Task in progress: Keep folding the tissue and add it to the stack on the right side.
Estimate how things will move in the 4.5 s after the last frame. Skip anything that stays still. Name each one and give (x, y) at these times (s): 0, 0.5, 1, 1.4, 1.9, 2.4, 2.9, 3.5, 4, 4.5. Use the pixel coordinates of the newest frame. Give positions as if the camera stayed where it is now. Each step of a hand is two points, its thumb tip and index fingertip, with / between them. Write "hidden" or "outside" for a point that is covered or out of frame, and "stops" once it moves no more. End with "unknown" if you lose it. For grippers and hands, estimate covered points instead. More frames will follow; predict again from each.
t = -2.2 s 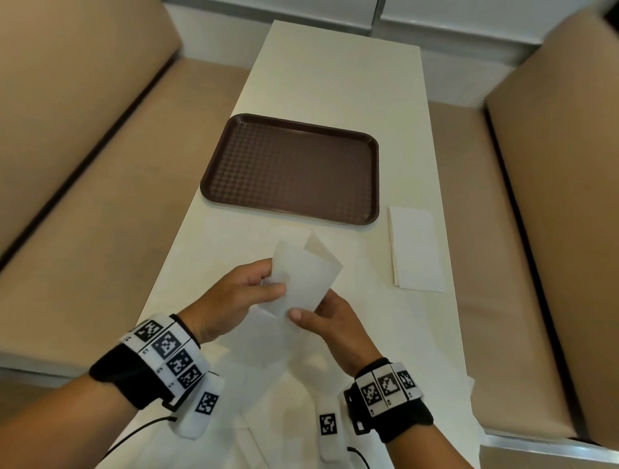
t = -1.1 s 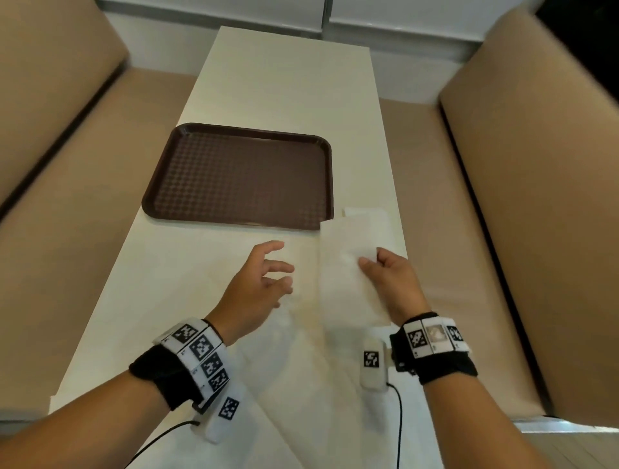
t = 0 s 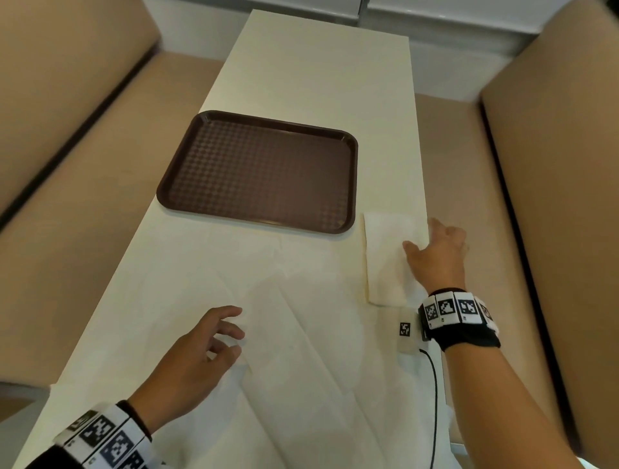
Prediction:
white paper tissue: (298, 382) (298, 382) (298, 382) (282, 404) (274, 374) (303, 340) (304, 358) (324, 313) (321, 306) (326, 328)
left hand: (238, 346)/(244, 316) (233, 364)/(244, 352) (249, 357)/(247, 343) (271, 394)/(259, 369) (252, 348)/(252, 346) (260, 374)/(260, 354) (263, 361)/(277, 364) (299, 309)/(313, 283) (295, 318)/(311, 273) (302, 351)/(317, 300)
right hand: (406, 242)/(430, 222) (358, 266)/(376, 245) (288, 356)/(284, 329) (294, 360)/(285, 338) (300, 337)/(313, 310) (303, 341)/(304, 335) (303, 334)/(297, 331) (334, 331)/(330, 306) (331, 330)/(329, 305) (341, 297)/(338, 301)

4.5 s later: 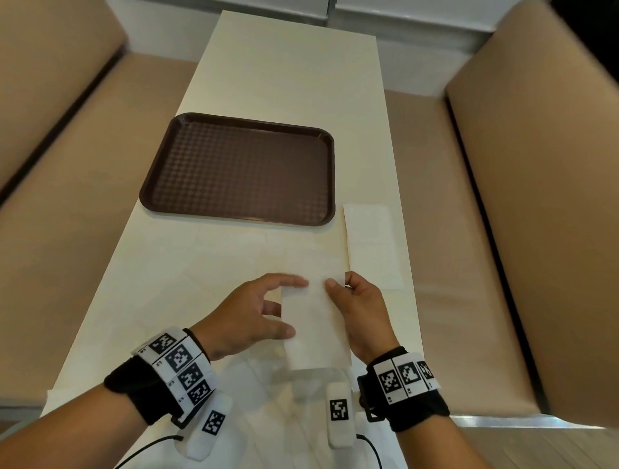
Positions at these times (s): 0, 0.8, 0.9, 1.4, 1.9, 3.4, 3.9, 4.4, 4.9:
white paper tissue: (315, 311) (373, 238) (372, 245) stops
white paper tissue: hidden (283, 345) (283, 345) (283, 345) (283, 345) (283, 345) (279, 314) stops
left hand: (295, 332)/(306, 285) (256, 360)/(264, 296) (248, 365)/(256, 304) (239, 372)/(245, 314) (224, 360)/(232, 318) (250, 325)/(240, 291) (244, 315)/(256, 304) (246, 346)/(235, 281) (236, 332)/(242, 316)
right hand: (327, 282)/(325, 285) (381, 236)/(376, 220) (382, 237)/(377, 224) (383, 233)/(381, 222) (350, 232)/(363, 206) (298, 338)/(299, 314) (309, 306)/(337, 257) (320, 299)/(309, 290) (329, 308)/(324, 308)

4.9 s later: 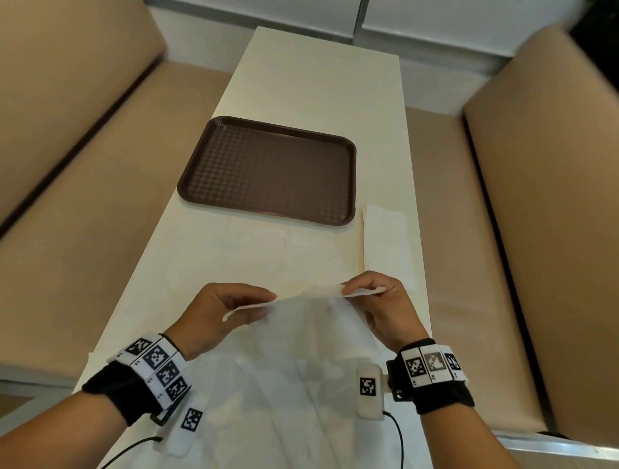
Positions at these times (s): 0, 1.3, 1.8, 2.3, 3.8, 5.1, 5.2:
white paper tissue: (305, 300) (315, 330) (336, 310) (394, 247) (388, 247) stops
white paper tissue: hidden hidden hidden (327, 372) (327, 372) (311, 364) (302, 345)
left hand: (264, 311)/(270, 297) (313, 335)/(332, 305) (324, 300)/(343, 273) (262, 332)/(272, 306) (299, 358)/(283, 318) (288, 324)/(285, 311) (288, 326)/(277, 306)
right hand: (349, 298)/(346, 295) (370, 275)/(347, 270) (348, 297)/(338, 287) (404, 246)/(396, 246) (367, 252)/(371, 224) (342, 315)/(334, 320) (342, 310)/(335, 311)

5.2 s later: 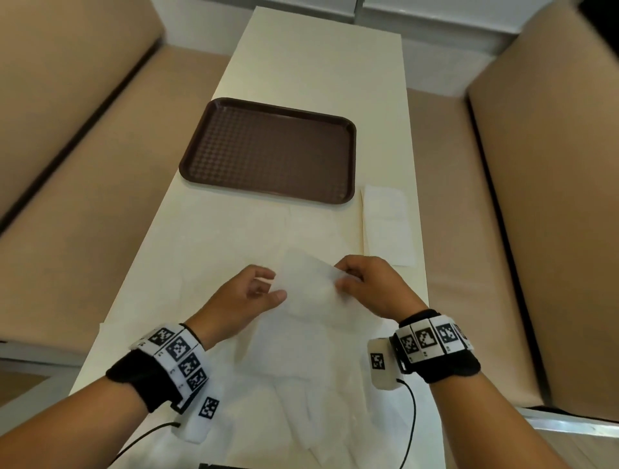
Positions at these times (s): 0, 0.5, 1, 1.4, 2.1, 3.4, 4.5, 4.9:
white paper tissue: (302, 314) (326, 270) (310, 262) (296, 259) (299, 257) (333, 296) (389, 223) (389, 225)
left hand: (287, 294)/(277, 277) (282, 303)/(285, 293) (272, 265)/(278, 257) (253, 249)/(237, 212) (255, 251)/(256, 246) (315, 301)/(337, 294) (259, 324)/(272, 292) (261, 326)/(276, 298)
right hand: (340, 280)/(333, 281) (355, 254)/(353, 231) (355, 254)/(349, 248) (348, 252)/(359, 220) (340, 259)/(341, 244) (337, 251)/(340, 251) (396, 225)/(393, 223) (400, 220)/(418, 221)

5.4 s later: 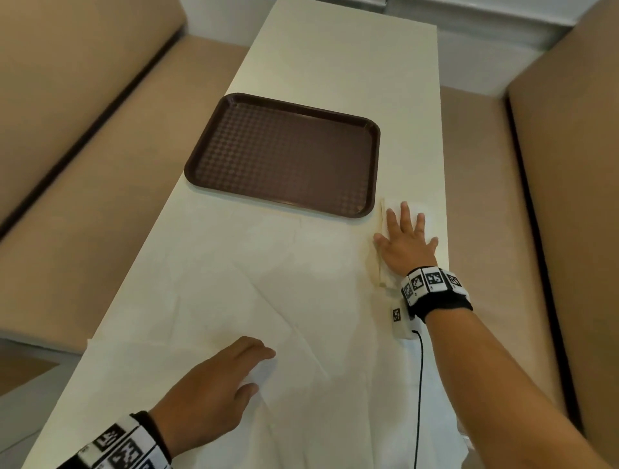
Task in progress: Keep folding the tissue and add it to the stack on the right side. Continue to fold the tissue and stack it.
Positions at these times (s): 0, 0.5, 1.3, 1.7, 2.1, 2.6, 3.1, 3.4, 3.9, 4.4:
white paper tissue: hidden hidden (283, 403) (283, 403) (292, 413) (289, 416) (287, 349) (291, 343) (296, 348) (292, 349)
left hand: (259, 382)/(280, 353) (284, 372)/(273, 317) (292, 348)/(278, 317) (278, 409)/(310, 368) (276, 399)/(281, 399) (294, 368)/(294, 373) (271, 296)/(281, 289) (208, 276)/(217, 248) (266, 310)/(270, 283) (264, 333)/(267, 306)
right hand: (377, 236)/(389, 213) (373, 240)/(387, 217) (321, 344)/(324, 335) (316, 363)/(318, 344) (334, 353)/(319, 349) (315, 380)/(310, 350) (330, 347)/(316, 343) (353, 324)/(345, 326) (356, 322)/(348, 308) (347, 330)/(348, 312)

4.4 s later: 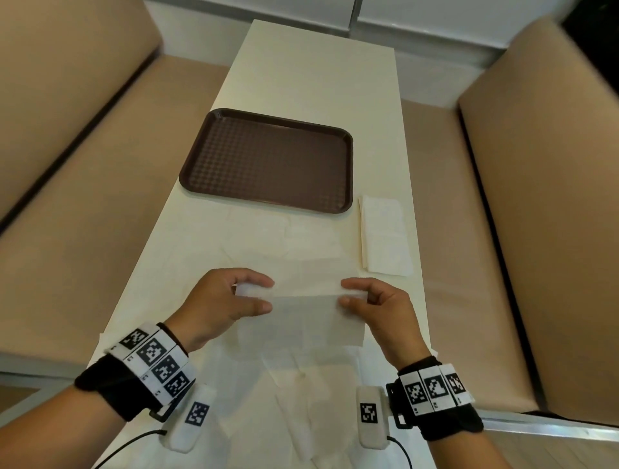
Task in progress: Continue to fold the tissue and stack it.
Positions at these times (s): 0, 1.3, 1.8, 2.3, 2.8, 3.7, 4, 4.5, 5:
white paper tissue: (303, 302) (347, 261) (388, 233) (387, 235) (390, 224) (390, 224) hidden hidden hidden
white paper tissue: (262, 245) (262, 245) (262, 245) (300, 237) (300, 237) (357, 240) (377, 238) (389, 231) (386, 234)
left hand: (272, 305)/(273, 282) (326, 288)/(345, 247) (262, 257)/(229, 231) (250, 252)/(237, 228) (263, 273)/(251, 234) (323, 270)/(346, 237) (333, 269)/(342, 227) (272, 317)/(282, 301) (296, 327)/(277, 313)
right hand: (341, 298)/(342, 283) (361, 270)/(353, 268) (399, 242)/(397, 239) (400, 238)/(407, 228) (403, 234)/(404, 213) (361, 242)/(350, 257) (377, 243)/(371, 242) (402, 231)/(406, 232) (377, 243)/(377, 228)

